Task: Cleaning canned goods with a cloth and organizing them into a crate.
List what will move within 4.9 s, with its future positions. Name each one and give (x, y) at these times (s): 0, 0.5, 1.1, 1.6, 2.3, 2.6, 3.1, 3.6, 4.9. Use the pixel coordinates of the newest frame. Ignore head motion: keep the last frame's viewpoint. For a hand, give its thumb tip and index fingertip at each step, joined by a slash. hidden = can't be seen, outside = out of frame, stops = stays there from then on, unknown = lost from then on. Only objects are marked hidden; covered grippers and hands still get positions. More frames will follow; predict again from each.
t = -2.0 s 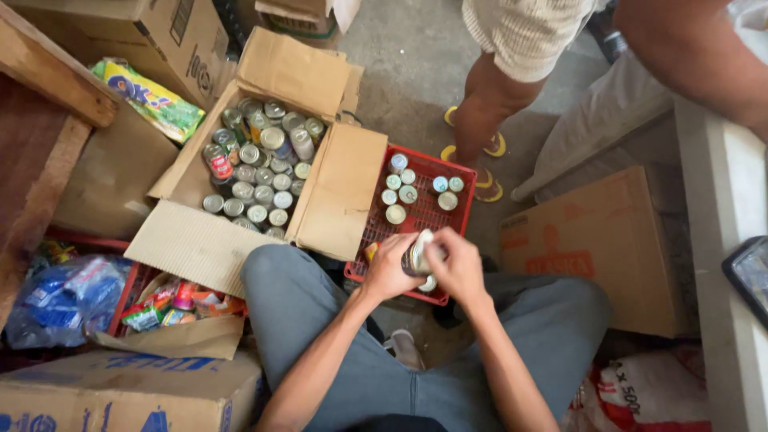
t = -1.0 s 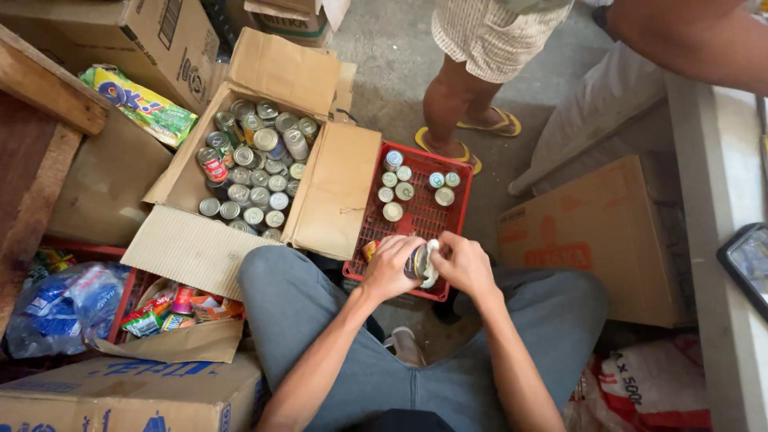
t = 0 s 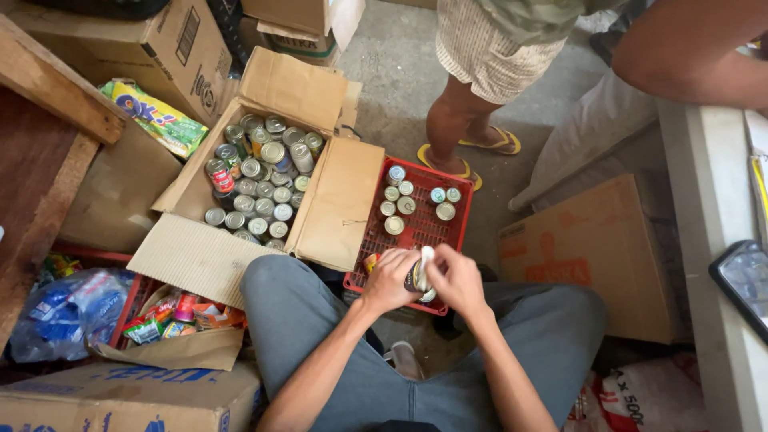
white cloth: (426, 264) (431, 281) (450, 248) (408, 262) (408, 257) (392, 270) (382, 264) (393, 270) (421, 251)
can with blue and white label: (415, 276) (418, 277) (389, 251) (396, 258) (391, 259) (389, 257) (390, 255) (392, 261) (361, 227)
left hand: (422, 285)/(424, 255) (422, 286)/(428, 257) (376, 224)/(384, 239) (388, 234)/(382, 246) (382, 231)/(388, 246) (386, 236)/(388, 245) (379, 244)/(395, 245) (386, 239)/(391, 247) (342, 205)/(351, 209)
right hand: (428, 267)/(433, 268) (432, 278)/(442, 277) (455, 245)/(458, 241) (412, 259)/(415, 262) (410, 260)/(415, 257) (392, 273)/(397, 271) (390, 275)/(390, 271) (386, 283)/(395, 281) (420, 257)/(424, 257)

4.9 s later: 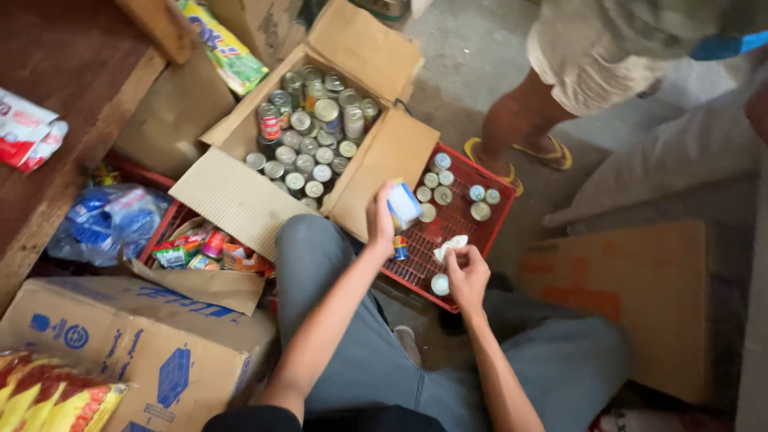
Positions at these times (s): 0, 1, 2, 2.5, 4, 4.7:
white cloth: (450, 247) (442, 243) (430, 268) (449, 250) (453, 241) (422, 248)
can with blue and white label: (402, 206) (337, 133) (336, 124) stops
can with red, yellow and blue label: (400, 247) (400, 247) (402, 237) (420, 251) (432, 255) (428, 241)
left hand: (392, 180)/(396, 186) (348, 142)/(321, 128) (415, 240)/(395, 236) (435, 255)/(420, 248) (437, 236)/(438, 246) (427, 224)/(430, 229)
right hand: (448, 252)/(452, 253) (442, 247)/(442, 251) (434, 275)/(434, 277) (454, 255)/(452, 255) (449, 253)/(450, 246) (429, 262)/(425, 257)

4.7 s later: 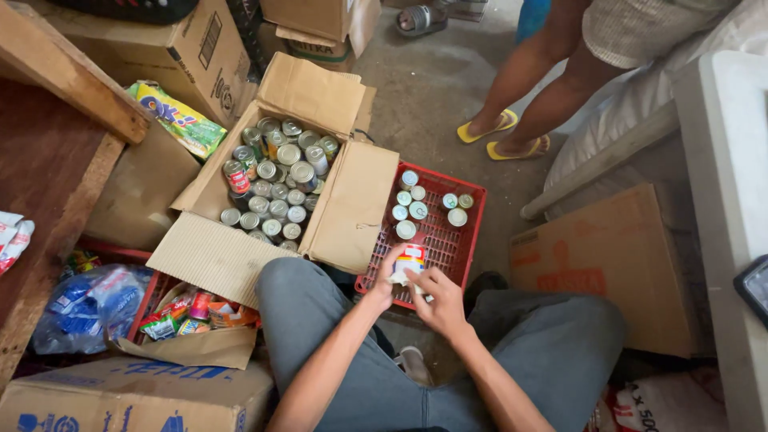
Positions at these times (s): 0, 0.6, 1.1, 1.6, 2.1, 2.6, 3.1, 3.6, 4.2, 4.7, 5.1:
white cloth: (404, 271) (414, 255) (437, 263) (413, 277) (420, 259) (429, 252) (409, 274) (412, 272) (430, 256) (419, 265) (414, 278)
right hand: (414, 283)/(409, 279) (419, 268)/(415, 267) (426, 265)/(426, 259) (414, 278)/(414, 275) (420, 268)/(424, 261) (426, 260)/(428, 255) (416, 279)/(418, 272) (418, 274)/(420, 268) (427, 264)/(430, 258) (424, 268)/(424, 265) (419, 275)/(420, 273)

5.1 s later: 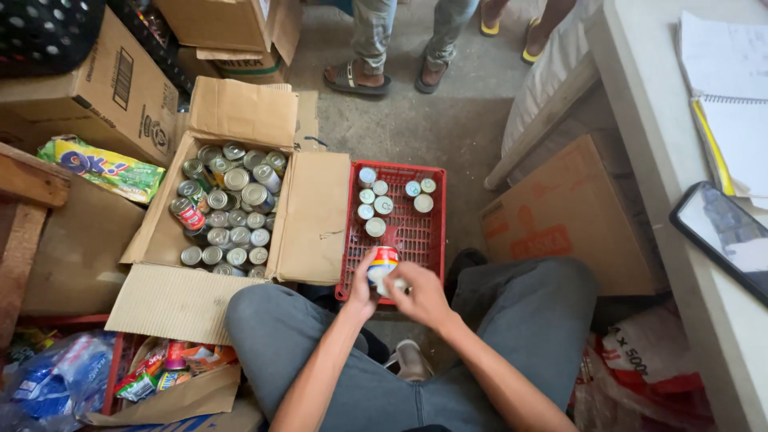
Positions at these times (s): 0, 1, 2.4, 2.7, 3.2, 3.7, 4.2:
white cloth: (388, 283) (398, 263) (404, 249) (394, 270) (399, 257) (406, 249) (398, 275)
left hand: (374, 249)/(382, 251) (371, 246)/(381, 248) (407, 282)/(385, 252) (405, 283)/(392, 250) (400, 281)/(392, 252) (400, 282)/(391, 254) (394, 279)/(389, 248)
right hand: (392, 279)/(392, 277) (398, 267)/(398, 265) (412, 256)/(411, 249) (402, 277)/(400, 272) (400, 270)/(403, 264) (408, 262)/(409, 259) (402, 283)/(405, 274)

